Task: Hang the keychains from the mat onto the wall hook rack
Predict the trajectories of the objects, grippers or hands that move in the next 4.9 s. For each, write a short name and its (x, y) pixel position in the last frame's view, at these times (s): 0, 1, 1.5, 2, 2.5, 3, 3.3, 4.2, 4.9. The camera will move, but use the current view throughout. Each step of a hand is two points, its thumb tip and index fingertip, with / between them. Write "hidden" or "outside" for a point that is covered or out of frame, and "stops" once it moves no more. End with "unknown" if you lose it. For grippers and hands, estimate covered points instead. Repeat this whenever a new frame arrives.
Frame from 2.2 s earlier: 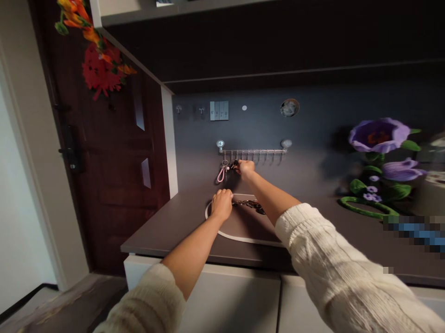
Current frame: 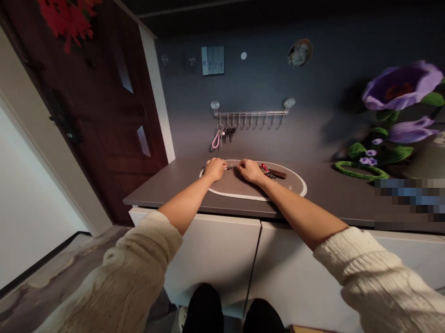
silver keys on ring: (230, 167) (231, 164) (232, 159) (233, 158) (237, 159) (240, 159) (240, 155) (241, 129) (239, 132)
left hand: (225, 166)/(227, 168) (225, 157)/(227, 160) (228, 154)/(229, 157) (225, 151)/(226, 155) (231, 155)/(230, 160) (235, 161)/(234, 164) (231, 159)/(231, 163) stops
right hand: (237, 166)/(237, 169) (237, 164)/(236, 166) (233, 163)/(235, 164) (237, 157)/(237, 158) (241, 150)/(242, 153) (241, 151)/(240, 153) (243, 145)/(241, 147) (245, 121)/(242, 123) (245, 127)/(242, 126)

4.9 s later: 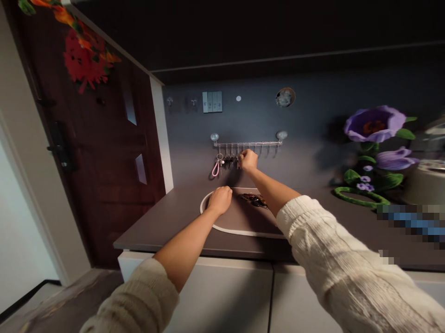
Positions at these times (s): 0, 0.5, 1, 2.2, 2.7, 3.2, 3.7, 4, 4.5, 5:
keychain with brown leather strap: (248, 197) (248, 197) (248, 197) (245, 194) (244, 190) (243, 190) (243, 190) (244, 190) (251, 185) (247, 167)
left hand: (230, 190)/(230, 195) (230, 193)/(231, 196) (237, 194)/(238, 193) (236, 188)/(238, 190) (236, 180)/(239, 183) (238, 176)/(242, 177) (241, 177)/(243, 174) (242, 177)/(244, 175) (236, 179)/(239, 180) (237, 187)/(239, 190)
right hand: (242, 156)/(239, 155) (249, 164)/(247, 164) (253, 185)/(252, 185) (253, 191)/(249, 190) (251, 190)/(248, 190) (249, 185)/(245, 185) (247, 186)/(245, 185) (248, 184)/(247, 187) (253, 175)/(251, 178) (249, 155)/(248, 156)

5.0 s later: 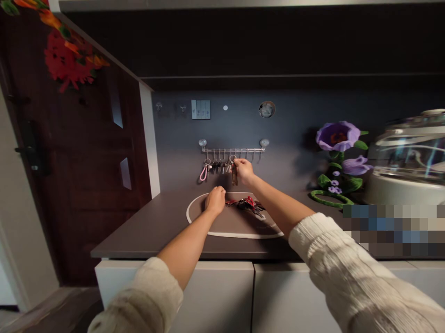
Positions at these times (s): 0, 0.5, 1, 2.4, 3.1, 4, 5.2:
small key on ring: hidden hidden hidden hidden (242, 201) (242, 196) (237, 194)
left hand: (223, 190)/(226, 194) (223, 191)/(226, 193) (223, 190)/(226, 193) (232, 197)/(234, 200) (233, 199)/(234, 201) (236, 198)/(237, 199) (231, 189)/(234, 192)
right hand: (234, 160)/(234, 161) (231, 157)/(229, 159) (230, 161)/(229, 163) (245, 193)/(244, 193) (245, 199)/(245, 202) (245, 192)/(245, 198) (240, 192)/(241, 192)

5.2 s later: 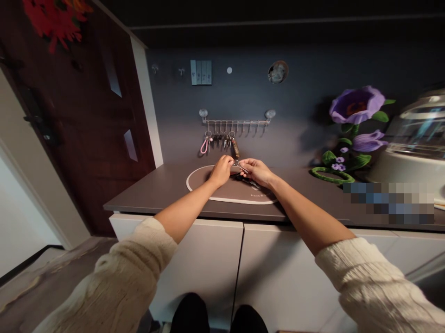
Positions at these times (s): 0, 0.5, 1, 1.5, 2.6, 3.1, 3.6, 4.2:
small key on ring: (236, 166) (235, 167) (236, 166) (239, 155) (235, 142) stops
right hand: (240, 164)/(240, 164) (238, 165)/(238, 163) (237, 163)/(238, 166) (240, 151)/(242, 153) (239, 133)/(239, 133) (239, 137)/(238, 137) (243, 142)/(243, 143) (249, 165)/(248, 166)

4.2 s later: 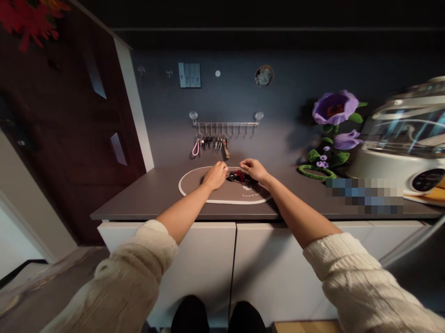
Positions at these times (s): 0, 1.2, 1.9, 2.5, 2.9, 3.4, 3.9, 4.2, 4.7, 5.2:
keys with red tag: (241, 175) (239, 168) (234, 169) (231, 167) (226, 164) (226, 166) (234, 166) (239, 158) (236, 141) (235, 140)
left hand: (226, 168)/(227, 170) (230, 170)/(231, 171) (235, 170)/(232, 172) (227, 161)/(228, 163) (225, 155)/(225, 157) (227, 155)/(227, 156) (226, 156)/(227, 158) (225, 161)/(224, 168) stops
right hand: (240, 166)/(239, 167) (239, 163)/(240, 163) (234, 162)/(236, 162) (235, 161)/(237, 161) (229, 169)/(229, 165) (230, 165)/(227, 163) (232, 160)/(233, 164) (237, 152)/(239, 156) (235, 132)/(237, 136) (234, 133)/(235, 136)

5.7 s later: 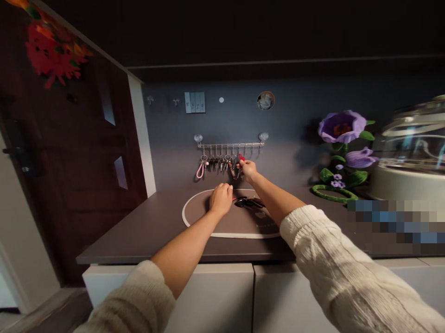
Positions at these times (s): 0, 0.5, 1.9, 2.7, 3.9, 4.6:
dark key bunch with black fob: (247, 203) (247, 203) (245, 204) (244, 199) (242, 198) (252, 188)
right hand: (238, 159)/(240, 163) (239, 164)/(239, 163) (245, 199)/(245, 200) (245, 186)/(245, 188) (240, 186)/(239, 187) (251, 176)/(250, 178)

